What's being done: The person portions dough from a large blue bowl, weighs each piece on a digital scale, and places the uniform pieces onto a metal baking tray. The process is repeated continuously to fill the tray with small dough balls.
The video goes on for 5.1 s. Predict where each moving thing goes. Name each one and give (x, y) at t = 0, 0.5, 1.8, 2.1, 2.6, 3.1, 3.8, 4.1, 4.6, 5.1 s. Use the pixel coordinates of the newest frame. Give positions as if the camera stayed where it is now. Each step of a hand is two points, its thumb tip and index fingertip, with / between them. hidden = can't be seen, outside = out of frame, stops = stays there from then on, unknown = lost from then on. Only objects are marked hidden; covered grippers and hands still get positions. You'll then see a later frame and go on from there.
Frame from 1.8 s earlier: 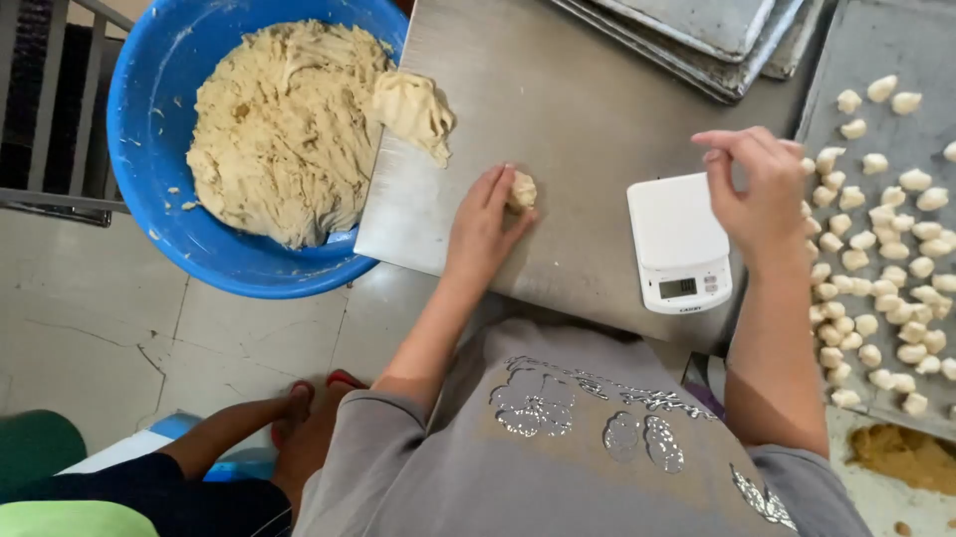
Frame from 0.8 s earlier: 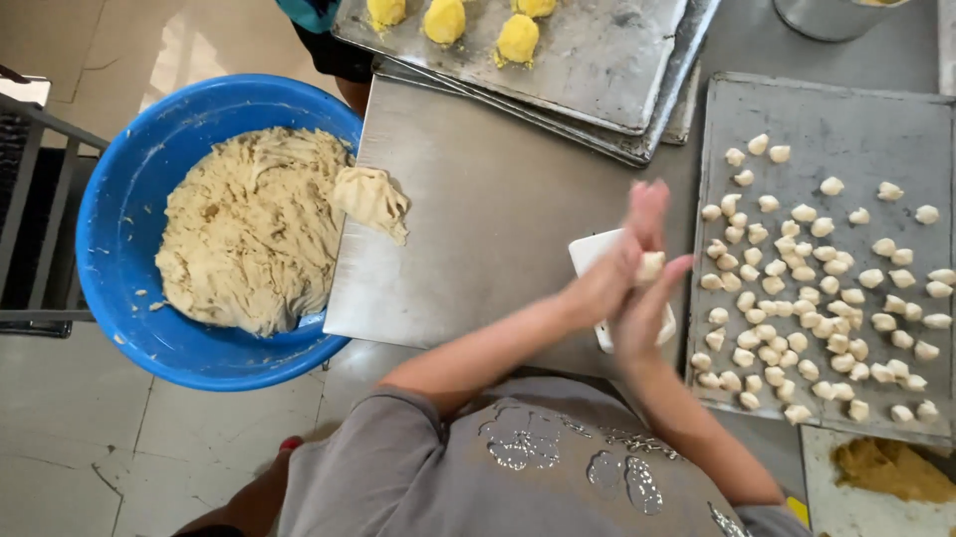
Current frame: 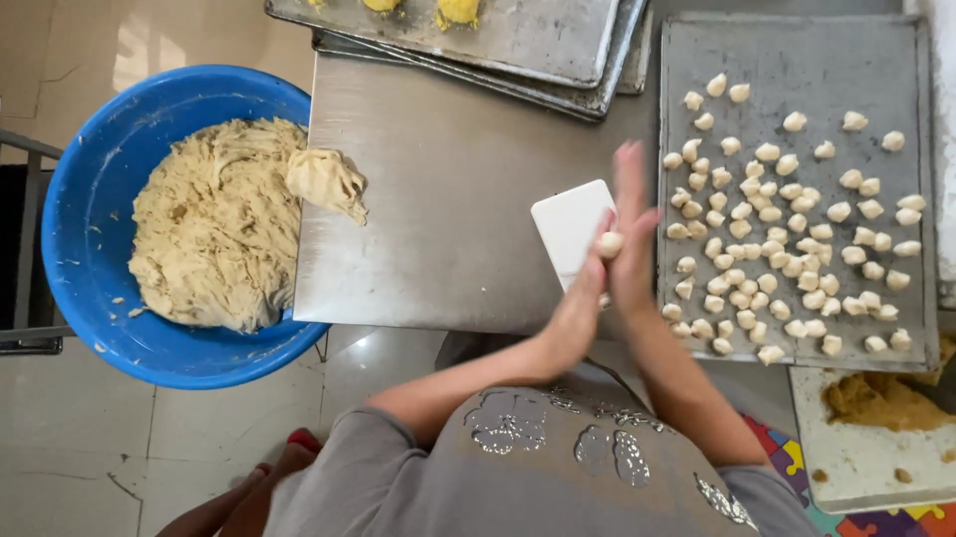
hand-sized dough lump: (608, 243) hidden (520, 218) (541, 214) (586, 242) (476, 240) (571, 280) hidden hidden hidden
small dough piece: hidden hidden hidden hidden (637, 276) (593, 238) (733, 259) hidden hidden hidden
left hand: (598, 263)/(605, 215) (527, 251)/(539, 264) (515, 188)/(518, 239) (565, 229)/(564, 206) (619, 265)/(595, 257) (449, 207)/(483, 251) (567, 260)/(586, 281) (647, 284)/(643, 303) (570, 274)/(547, 301) unknown
right hand: (659, 218)/(629, 150) (532, 267)/(517, 235) (650, 220)/(648, 206) (571, 228)/(585, 218) (622, 271)/(632, 258) (665, 228)/(659, 217) (712, 258)/(712, 255) (648, 302)/(660, 260) (623, 259)/(622, 241) (591, 250)/(616, 224)

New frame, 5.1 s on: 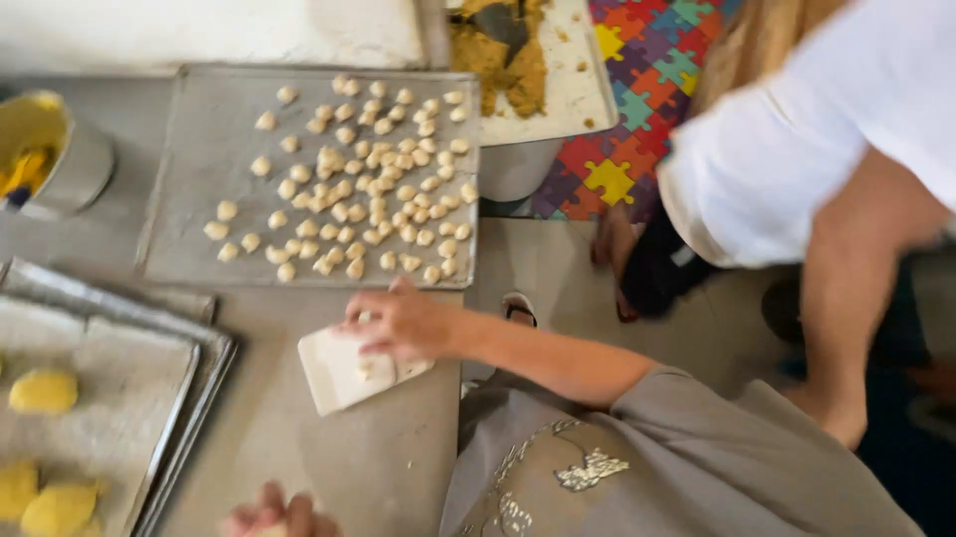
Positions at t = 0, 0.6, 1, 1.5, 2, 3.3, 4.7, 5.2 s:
hand-sized dough lump: hidden outside (352, 429) (346, 392) (343, 402) hidden (579, 267) (568, 318)
right hand: (362, 349)/(335, 328) (363, 316)/(341, 300) (376, 374)/(351, 359) (367, 320)/(348, 323) (336, 305)/(327, 315) (451, 265)/(427, 283) (598, 256)/(579, 274) (556, 207)/(553, 220)

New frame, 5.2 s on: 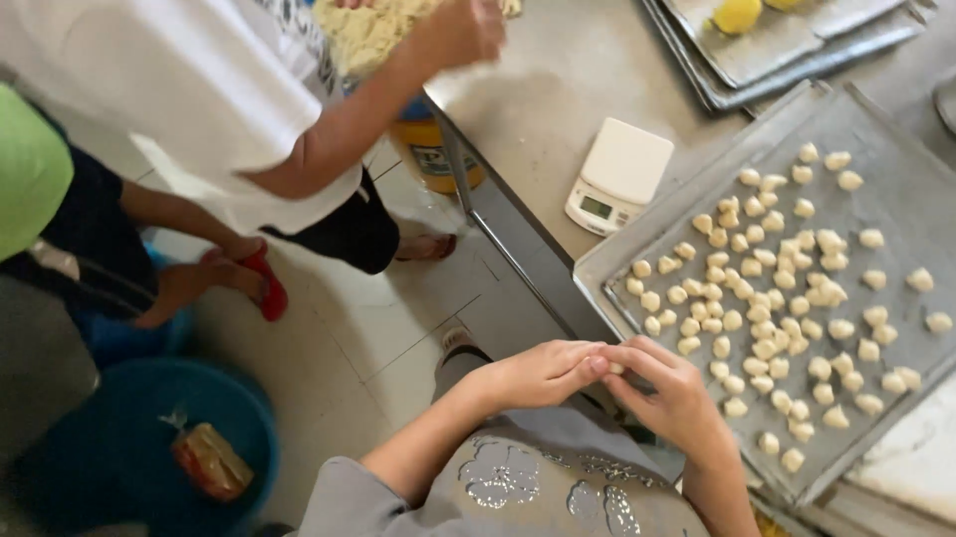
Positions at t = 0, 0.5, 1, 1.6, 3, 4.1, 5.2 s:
hand-sized dough lump: (513, 291) (489, 227) (461, 120) (460, 86) hidden (625, 162) (598, 32)
small dough piece: (614, 367) (739, 180) (632, 158) (632, 158) hidden hidden hidden
left hand: (602, 362)/(620, 374) (501, 206)/(525, 202) (484, 97)/(479, 117) (470, 56)/(452, 103) (570, 43)/(565, 63) (590, 191)/(640, 196) outside/(599, 57)
right hand: (607, 373)/(600, 358) (719, 183)/(739, 186) (573, 226)/(643, 151) (655, 140)/(701, 105) (614, 75)/(614, 103) (719, 101)/(724, 102) (711, 117)/(722, 123)

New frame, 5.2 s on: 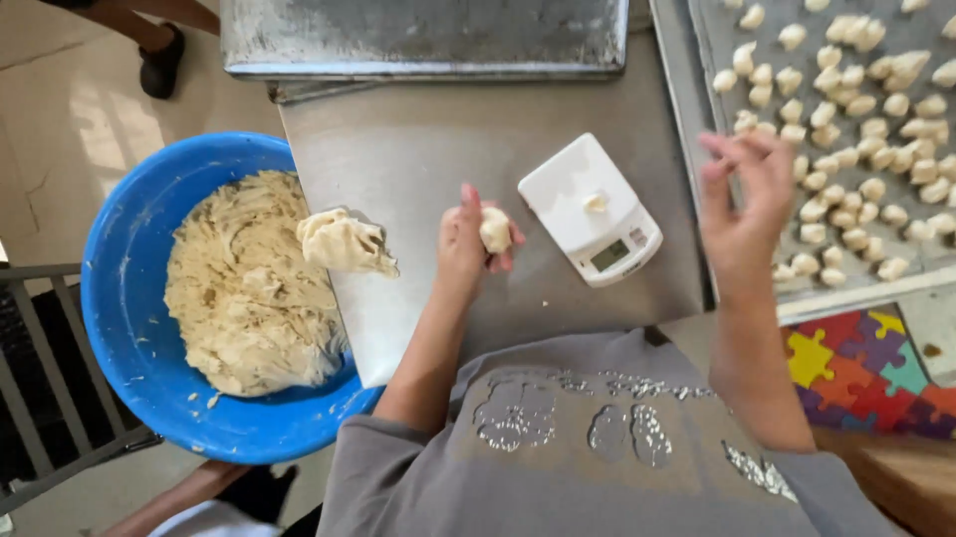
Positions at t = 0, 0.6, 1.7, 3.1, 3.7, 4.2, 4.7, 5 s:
hand-sized dough lump: (494, 230) hidden (515, 240) (601, 314) (518, 253) (594, 267) (598, 299) (600, 321)
small dough piece: hidden hidden hidden (626, 209) (585, 202) (834, 110) hidden hidden
small dough piece: hidden hidden hidden hidden hidden hidden (612, 283) (620, 223)
left hand: (465, 192)/(519, 235) (585, 229)/(580, 238) (509, 232)/(529, 212) (620, 340)/(618, 307) (525, 264)/(489, 200) (582, 260)/(605, 250) (597, 298)/(619, 292) (616, 359)/(611, 317)
right hand: (691, 168)/(688, 146) (586, 236)/(586, 211) (691, 175)/(681, 158) (613, 213)/(651, 185) (627, 188)/(612, 171) (793, 154)/(823, 127) (595, 284)/(592, 269) (598, 225)/(618, 205)

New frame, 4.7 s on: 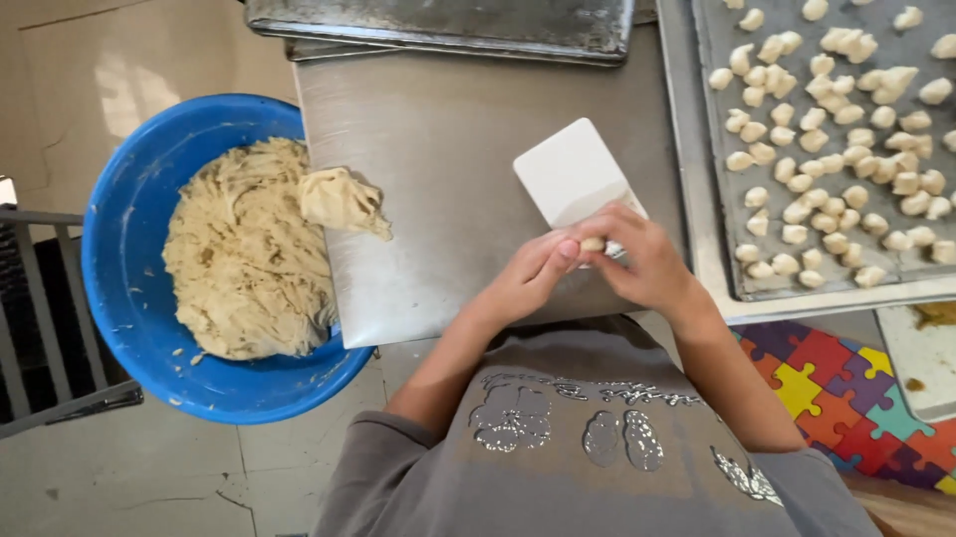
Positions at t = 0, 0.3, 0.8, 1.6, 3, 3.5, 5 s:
hand-sized dough lump: (577, 258) (577, 277) (496, 222) (584, 237) (470, 240) (501, 220) hidden
small dough piece: (593, 243) (608, 189) (582, 172) hidden hidden hidden hidden
small dough piece: hidden hidden hidden (622, 237) (584, 174) stops
left hand: (576, 254)/(600, 254) (588, 313)/(588, 275) (506, 227)/(492, 175) (612, 233)/(614, 230) (462, 208)/(477, 205) (517, 230)/(536, 200) unknown
right hand: (577, 245)/(576, 229) (587, 190)/(609, 173) (646, 157)/(635, 130) (611, 241)/(610, 225) (623, 170)/(619, 145) (553, 216)/(549, 205) (610, 177)/(607, 161)

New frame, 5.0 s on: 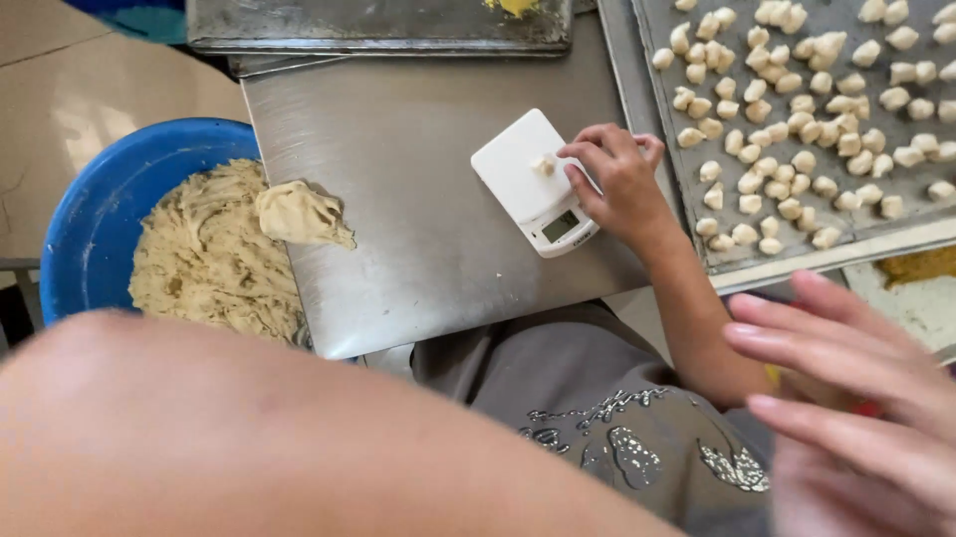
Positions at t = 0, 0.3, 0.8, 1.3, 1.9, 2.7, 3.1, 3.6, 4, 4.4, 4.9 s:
hand-sized dough lump: hidden hidden (520, 247) (511, 251) (501, 256) (530, 211) hidden hidden hidden hidden (460, 229)
small dough piece: (544, 166) (544, 166) (616, 182) hidden hidden hidden hidden hidden hidden hidden hidden
small dough piece: hidden hidden hidden hidden hidden hidden (556, 228) (523, 161) (525, 172) (548, 217) (536, 179)
right hand: (568, 169)/(564, 154) (582, 160)/(574, 144) (589, 176)/(608, 149) (567, 238)/(565, 208) (575, 146)/(574, 135) (696, 100)/(725, 59) (544, 226)/(540, 208) (598, 129)/(586, 104) (527, 183)/(527, 167) (533, 232)/(534, 208) (572, 166)/(554, 149)

